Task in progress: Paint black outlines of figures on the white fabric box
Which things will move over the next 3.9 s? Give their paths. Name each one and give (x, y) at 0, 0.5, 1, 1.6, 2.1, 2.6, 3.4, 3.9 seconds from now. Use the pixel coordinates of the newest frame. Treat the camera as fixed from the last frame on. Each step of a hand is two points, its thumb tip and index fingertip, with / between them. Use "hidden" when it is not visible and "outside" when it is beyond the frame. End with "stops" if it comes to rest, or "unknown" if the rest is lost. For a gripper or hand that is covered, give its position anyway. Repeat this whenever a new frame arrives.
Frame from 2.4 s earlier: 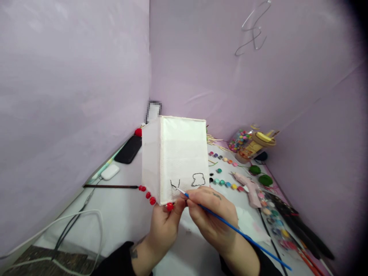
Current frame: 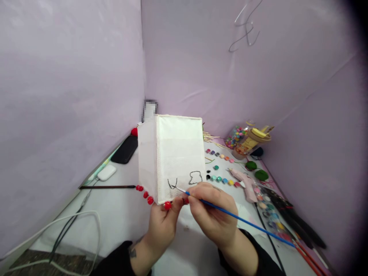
blue paintbrush: (233, 215) (228, 217) (229, 215) (231, 212) (233, 208) (231, 199) (230, 201) (236, 201)

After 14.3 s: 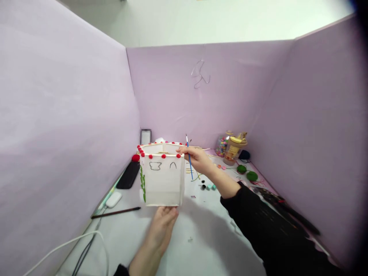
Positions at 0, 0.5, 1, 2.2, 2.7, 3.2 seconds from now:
white fabric box with red beads: (162, 178) (164, 182) (162, 186) hidden hidden (164, 192)
blue paintbrush: (190, 159) (193, 153) (241, 170) (223, 175) (221, 176) (221, 169)
left hand: (178, 206)/(174, 201) (187, 198)/(192, 197) (177, 202)/(191, 196) unknown
right hand: (181, 155)/(177, 156) (186, 149)/(184, 144) (227, 164)/(216, 170) (191, 165)/(187, 165) (190, 167)/(186, 169) (193, 166)/(189, 165)

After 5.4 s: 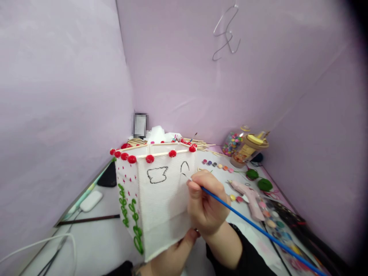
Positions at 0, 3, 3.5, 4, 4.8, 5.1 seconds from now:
blue paintbrush: (253, 225) (253, 225) (249, 216) (250, 213) (251, 207) (255, 208)
right hand: (192, 183)/(189, 186) (188, 185)/(183, 189) (187, 185)/(183, 190) (189, 183)/(185, 192) (194, 180)/(191, 189) (196, 180)/(192, 187)

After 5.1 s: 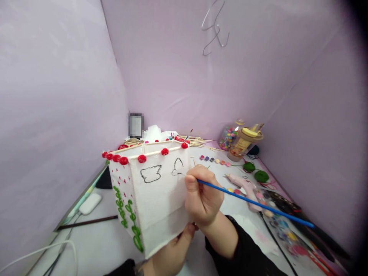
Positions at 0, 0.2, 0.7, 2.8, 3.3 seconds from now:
blue paintbrush: (246, 199) (257, 206) (249, 215) (228, 223) (230, 222)
left hand: (191, 225)/(198, 219) (191, 226)/(199, 221) (192, 225)/(200, 217) (189, 216)/(187, 193) (188, 217)/(189, 197)
right hand: (189, 176)/(185, 183) (194, 182)/(189, 184) (182, 182)/(180, 185) (178, 182)/(179, 191) (180, 183)/(181, 193)

